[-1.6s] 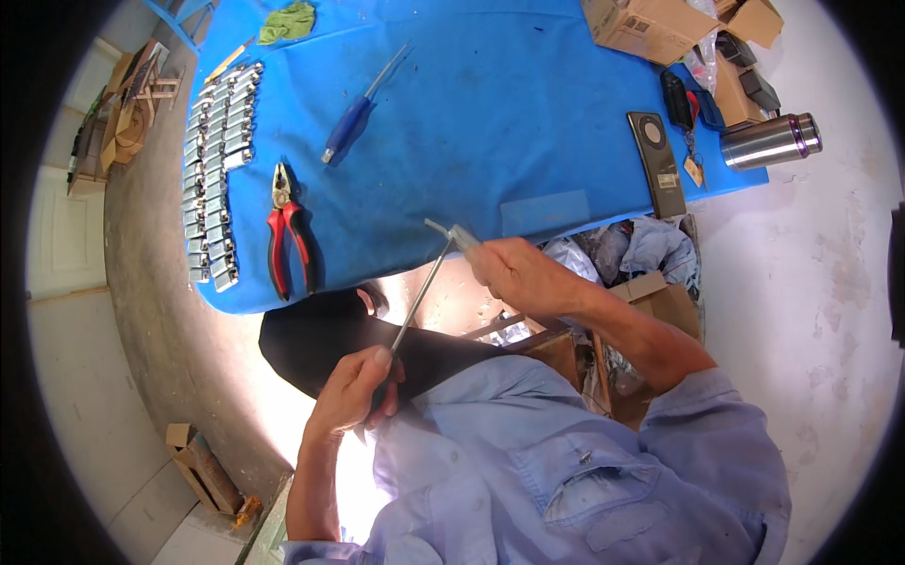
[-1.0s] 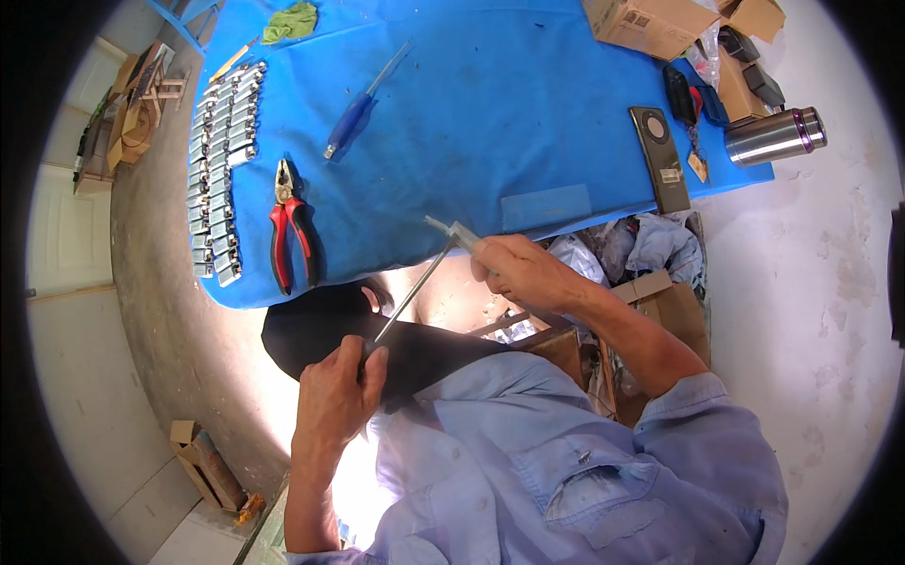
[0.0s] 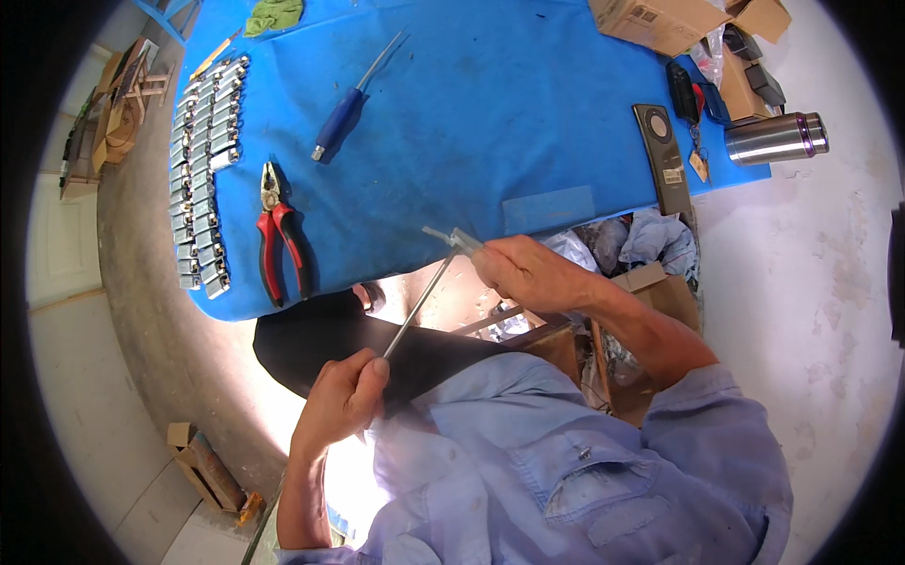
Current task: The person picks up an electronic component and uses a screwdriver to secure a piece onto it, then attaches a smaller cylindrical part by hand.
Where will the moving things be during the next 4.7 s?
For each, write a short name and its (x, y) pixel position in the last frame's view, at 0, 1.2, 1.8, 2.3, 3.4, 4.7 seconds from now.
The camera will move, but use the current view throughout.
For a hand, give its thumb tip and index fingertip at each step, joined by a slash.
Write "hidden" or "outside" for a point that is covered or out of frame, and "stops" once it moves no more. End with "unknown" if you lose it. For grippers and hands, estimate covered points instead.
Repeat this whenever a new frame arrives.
white and grey plastic component: (462, 242) (461, 237) (464, 236) (459, 236) (463, 234) (471, 223)
left hand: (386, 362)/(380, 386) (379, 368)/(363, 379) (388, 365)/(382, 382) (372, 365)/(350, 379) (393, 365)/(390, 379) (391, 347)/(385, 366)
right hand: (473, 255)/(493, 285) (477, 249)/(485, 286) (476, 249)/(483, 285) (472, 253)/(485, 285) (486, 242)/(474, 278) (494, 235)/(478, 267)

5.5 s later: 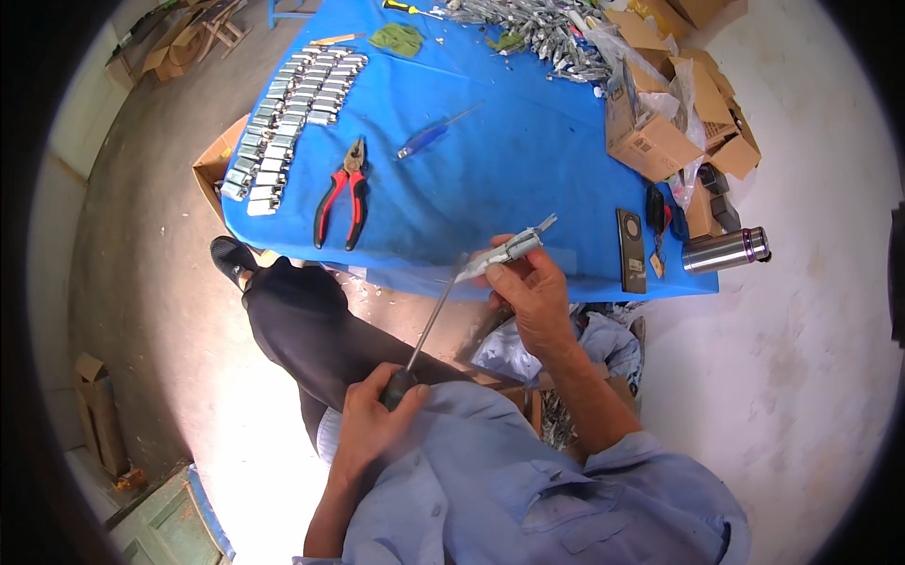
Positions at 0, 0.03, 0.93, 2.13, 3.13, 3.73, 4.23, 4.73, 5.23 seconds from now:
green-handled screwdriver: (416, 355) (416, 355) (423, 355) (429, 347) (423, 343) (417, 339) (411, 333) stops
silver metal sleeve piece: (520, 244) (520, 243) (519, 248) (510, 270) (500, 278) stops
left hand: (421, 390)/(407, 384) (422, 391)/(407, 385) (427, 392)/(413, 376) (429, 383)/(416, 369) (419, 379)/(410, 360) (413, 375)/(405, 354) (402, 372)/(397, 354) (395, 367)/(389, 350) (397, 358)/(407, 363)
right hand: (493, 267)/(491, 241) (492, 266)/(491, 240) (504, 250)/(506, 237) (497, 274)/(496, 258) (489, 280)/(493, 272) stops

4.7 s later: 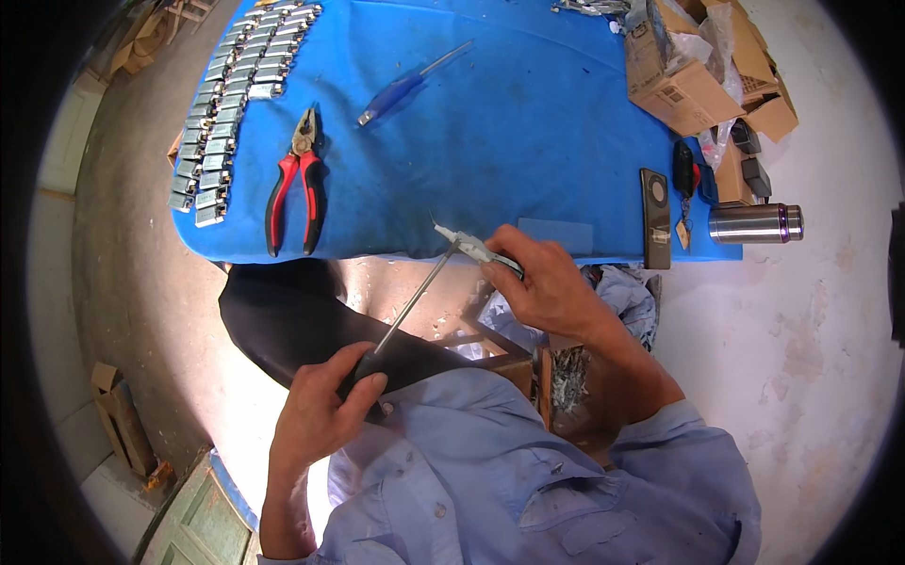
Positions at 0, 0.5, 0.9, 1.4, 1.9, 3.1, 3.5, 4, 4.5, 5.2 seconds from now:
green-handled screwdriver: (392, 332) (396, 336) (396, 339) (394, 337) (396, 337) (403, 346) (405, 356) (415, 353) (370, 381) (378, 335)
silver metal sleeve piece: (501, 260) (499, 259) (498, 257) (497, 258) (497, 260) (495, 270) (490, 258) (480, 262) (501, 261) (505, 258)
left hand: (380, 380)/(374, 355) (381, 369)/(395, 367) (384, 384)/(380, 365) (386, 381)/(377, 362) (382, 375)/(387, 369) (395, 389)/(386, 367) (402, 418)/(387, 366) (407, 424)/(415, 385) (346, 437)/(345, 405) (345, 392)/(341, 361)
right hand: (488, 272)/(494, 255) (487, 266)/(493, 251) (486, 263)/(494, 250) (483, 265)/(492, 250) (481, 269)/(491, 249) (483, 285)/(490, 281) (493, 275)/(502, 263) (488, 279)/(495, 263) (495, 270)/(496, 275) (492, 268)/(495, 273)

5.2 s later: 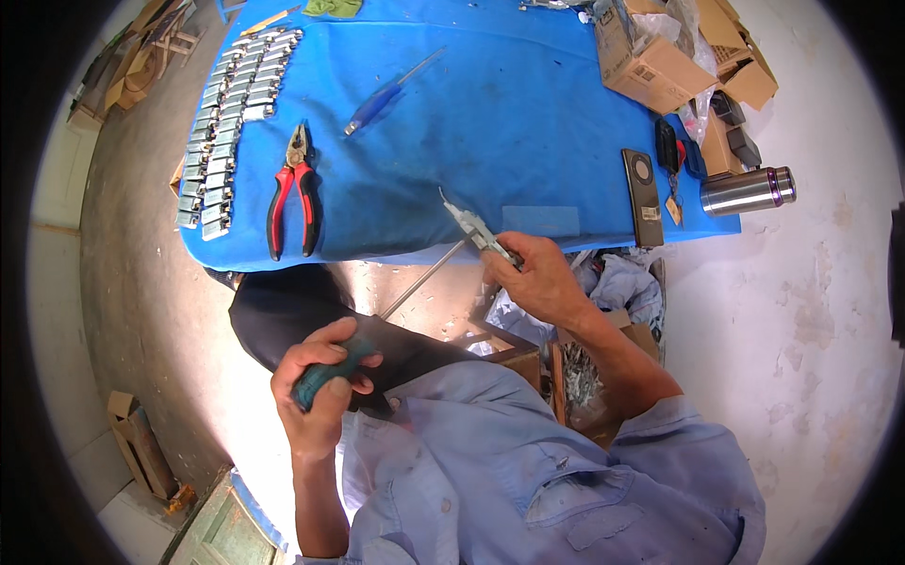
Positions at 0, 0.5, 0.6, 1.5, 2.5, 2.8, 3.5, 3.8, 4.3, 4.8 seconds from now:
green-handled screwdriver: (376, 325) (381, 323) (378, 321) (374, 295) (403, 304) (420, 286) (417, 287) (419, 290) stops
white and grey plastic component: (472, 226) (472, 231) (470, 231) (471, 243) (454, 298) (440, 294) (421, 305) (423, 307) (420, 324) (428, 318)
silver metal sleeve piece: (496, 247) (497, 251) (497, 251) (500, 234) (499, 279) (521, 275) hidden hidden hidden hidden
left hand: (348, 381)/(343, 351) (352, 379)/(349, 360) (342, 371)/(344, 354) (305, 306)/(334, 312) (426, 295)/(425, 288) (403, 283)/(410, 283) (404, 282)/(407, 282) (404, 286)/(410, 287) (387, 297)/(403, 304) (389, 300)/(403, 301)
right hand: (484, 257)/(489, 263) (486, 258)/(493, 257) (486, 260)/(493, 258) (492, 257)/(494, 246) (487, 302)/(468, 291) (512, 292)/(501, 281) (609, 382)/(620, 383) (560, 334)/(562, 330) (448, 333)/(440, 317) (452, 330)/(445, 308)

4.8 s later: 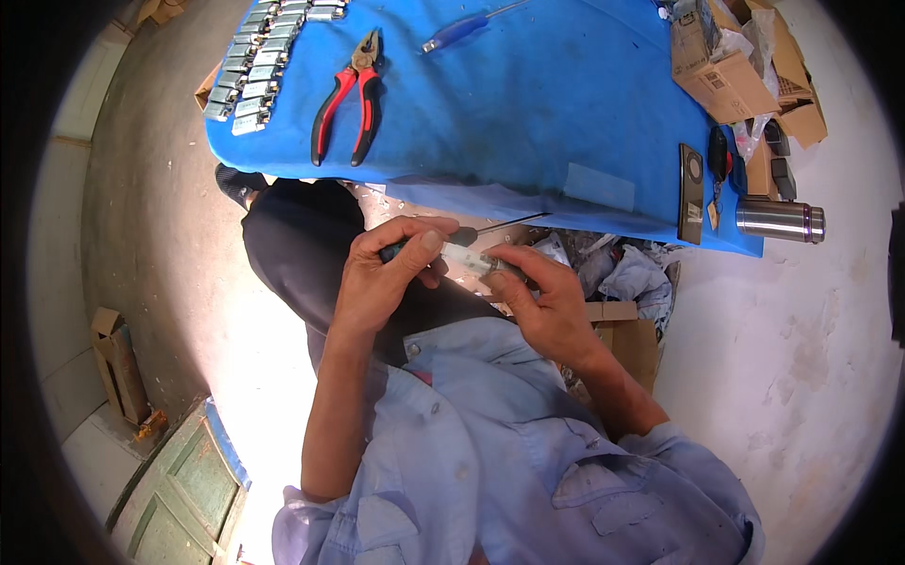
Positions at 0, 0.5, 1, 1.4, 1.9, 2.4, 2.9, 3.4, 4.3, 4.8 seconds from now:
green-handled screwdriver: (465, 236) (469, 241) (468, 244) (468, 243) (465, 242) (467, 243) (467, 245) (469, 249) (431, 286) (492, 95)
white and grey plastic component: (470, 261) (477, 254) (479, 255) (479, 259) (474, 253) (475, 255) (473, 257) (469, 260) (632, 170) (570, 164)
left hand: (434, 233)/(446, 238) (437, 244)/(448, 250) (441, 253)/(448, 259) (432, 240)/(449, 245) (431, 234)/(452, 242) (434, 233)/(454, 245) (427, 226)/(454, 246) (425, 227)/(452, 245) (359, 297)/(379, 265) (464, 153)/(481, 131)
right hand: (493, 279)/(488, 255) (506, 270)/(503, 241) (509, 270)/(506, 240) (512, 264)/(502, 247) (521, 244)/(498, 261) (524, 235)/(496, 277) (523, 237)/(496, 290) (518, 243)/(485, 280) (670, 193)/(625, 202) (600, 190)/(578, 190)

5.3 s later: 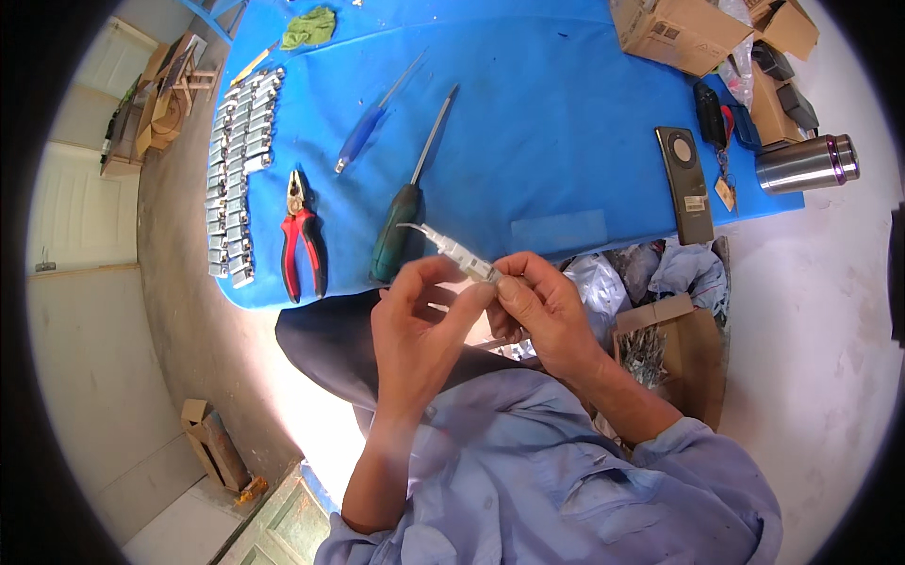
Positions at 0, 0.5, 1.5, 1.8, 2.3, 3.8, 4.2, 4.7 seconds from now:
white and grey plastic component: (464, 258) (433, 345) (396, 396) (391, 396) (390, 391) (394, 407) (388, 398) (390, 394)
left hand: (471, 286)/(458, 272) (419, 320)/(430, 334) (393, 407)/(375, 395) (395, 402)/(376, 404) (394, 397)/(381, 401) (387, 417)/(373, 412) (387, 406)/(374, 405) (388, 401)/(381, 402)
right hand: (502, 279)/(487, 283) (448, 370)/(450, 359) (401, 388)/(420, 407) (394, 392)/(415, 402) (387, 375)/(416, 396) (398, 408)/(425, 413) (397, 403)/(417, 404) (396, 391)/(410, 401)

